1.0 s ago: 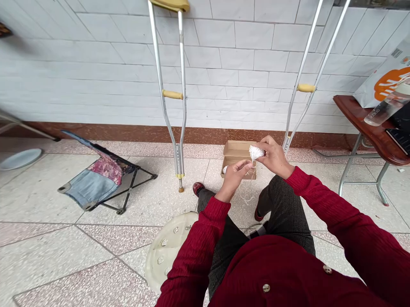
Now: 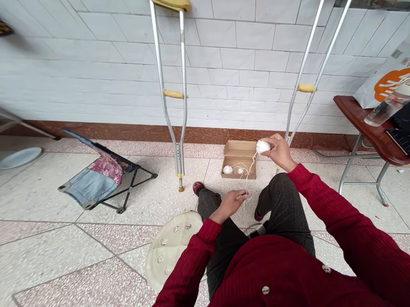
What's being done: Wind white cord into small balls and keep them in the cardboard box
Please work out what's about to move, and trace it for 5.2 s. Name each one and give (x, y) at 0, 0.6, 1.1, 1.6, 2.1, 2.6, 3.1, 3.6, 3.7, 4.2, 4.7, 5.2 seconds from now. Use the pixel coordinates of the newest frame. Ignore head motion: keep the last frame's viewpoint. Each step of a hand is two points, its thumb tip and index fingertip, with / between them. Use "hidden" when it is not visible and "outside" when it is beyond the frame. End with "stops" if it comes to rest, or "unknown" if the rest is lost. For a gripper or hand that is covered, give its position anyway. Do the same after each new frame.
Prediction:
white cord ball: (263, 148) (256, 156) (254, 160) (251, 195) (257, 167) (255, 197) (260, 166) (256, 201) (257, 189) (258, 174) (255, 168) (257, 183)
left hand: (251, 196)/(251, 199) (252, 169)/(256, 176) (255, 187)/(258, 195) (250, 177)/(250, 183) (255, 184)/(256, 193) (248, 184)/(246, 189) (253, 193)/(254, 203) (249, 190)/(246, 197) (252, 192)/(249, 201) (252, 186)/(255, 194) (251, 199)/(252, 208) (251, 187)/(249, 196)
right hand: (261, 151)/(260, 140) (257, 161)/(253, 149) (256, 166)/(253, 155) (254, 200)/(249, 190) (257, 167)/(259, 165) (256, 200)/(257, 196) (261, 167)/(262, 166) (257, 205)/(257, 198) (257, 193)/(258, 186) (257, 176)/(256, 167) (258, 169)/(256, 165) (256, 185)/(257, 176)

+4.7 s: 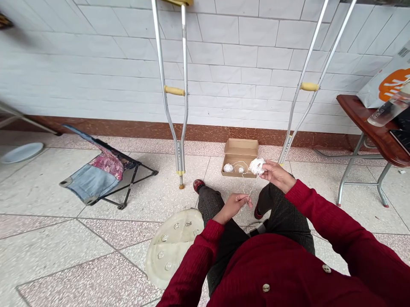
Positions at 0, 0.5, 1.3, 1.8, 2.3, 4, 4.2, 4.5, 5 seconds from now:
white cord ball: (257, 166) (258, 181) (290, 144) (272, 153) (276, 151) (266, 148) (264, 152) (262, 158) (258, 189)
left hand: (252, 197)/(253, 207) (253, 185)/(250, 194) (229, 189)/(231, 188) (254, 166)/(253, 156) (259, 161)/(263, 169) (260, 169)/(266, 179) (263, 180)/(267, 192) (257, 188)/(260, 197) (254, 182)/(251, 188)
right hand: (259, 167)/(258, 164) (257, 184)/(258, 174) (289, 144)/(292, 138) (271, 156)/(271, 146) (274, 156)/(274, 144) (268, 152)/(266, 142) unknown

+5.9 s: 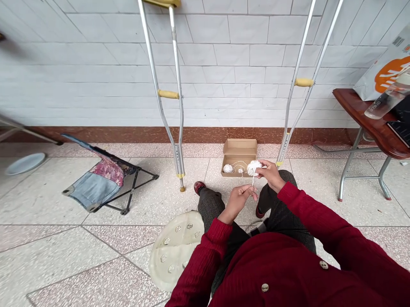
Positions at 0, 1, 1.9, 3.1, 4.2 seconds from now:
white cord ball: (254, 168) (256, 185) (258, 159) (259, 153) (259, 155)
left hand: (256, 187)/(259, 194) (247, 192)/(247, 201) (252, 185)/(254, 195) (245, 181)/(248, 186) (254, 168)/(257, 174)
right hand: (255, 169)/(255, 161) (259, 188)/(254, 182) (261, 160)/(259, 157) (262, 153)/(259, 148) (259, 156)/(257, 145)

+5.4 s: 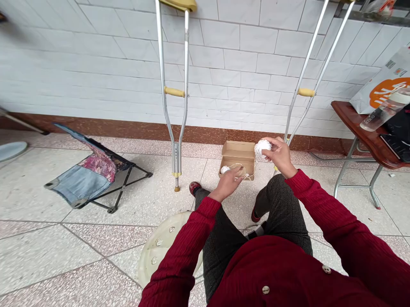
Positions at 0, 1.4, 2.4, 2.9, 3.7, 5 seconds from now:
white cord ball: (263, 149) (258, 153) (253, 173) (256, 177) (256, 192) (272, 149)
left hand: (242, 177)/(244, 167) (246, 171)/(247, 163) (247, 179)/(248, 186) (250, 177)/(248, 183) (246, 179)/(246, 184) (237, 183)/(237, 177)
right hand: (263, 151)/(262, 139) (259, 154)/(257, 145) (257, 172)/(252, 167) (254, 180)/(254, 170) (259, 191)/(252, 185) (276, 149)/(275, 145)

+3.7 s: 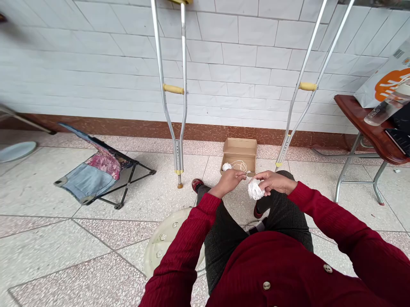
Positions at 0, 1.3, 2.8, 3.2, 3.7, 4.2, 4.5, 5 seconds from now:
white cord ball: (256, 189) (272, 146) (255, 188) (257, 176) (259, 186) (257, 183) (258, 169) (262, 161)
left hand: (245, 176)/(246, 181) (237, 180)/(237, 174) (247, 176)/(246, 184) (254, 187)/(252, 196) (245, 187)/(246, 194) (254, 181)/(252, 185) (255, 183)/(255, 193) (260, 182)/(260, 192)
right hand: (258, 189)/(252, 182) (275, 146)/(275, 141) (256, 191)/(256, 183) (257, 178)/(258, 169) (263, 190)/(256, 180) (258, 188)/(258, 181) (261, 171)/(261, 167) (266, 163)/(266, 155)

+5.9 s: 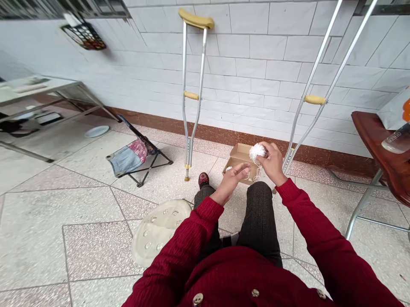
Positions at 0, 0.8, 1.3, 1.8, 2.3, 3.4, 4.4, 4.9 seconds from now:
white cord ball: (258, 153) (264, 140) (261, 148) (236, 169) (231, 175) (244, 151) (242, 183) (239, 167)
left hand: (249, 170)/(251, 165) (252, 164)/(256, 167) (245, 171)/(250, 179) (210, 200)/(210, 212) (216, 199)/(221, 191) (226, 182)/(231, 189) (237, 181)/(234, 187) (234, 188)/(233, 196)
right hand: (259, 156)/(258, 145) (266, 144)/(266, 134) (263, 153)/(263, 141) (238, 171)/(240, 158) (233, 179)/(234, 165) (243, 155)/(246, 145) (244, 186)/(243, 175) (241, 169)/(240, 164)

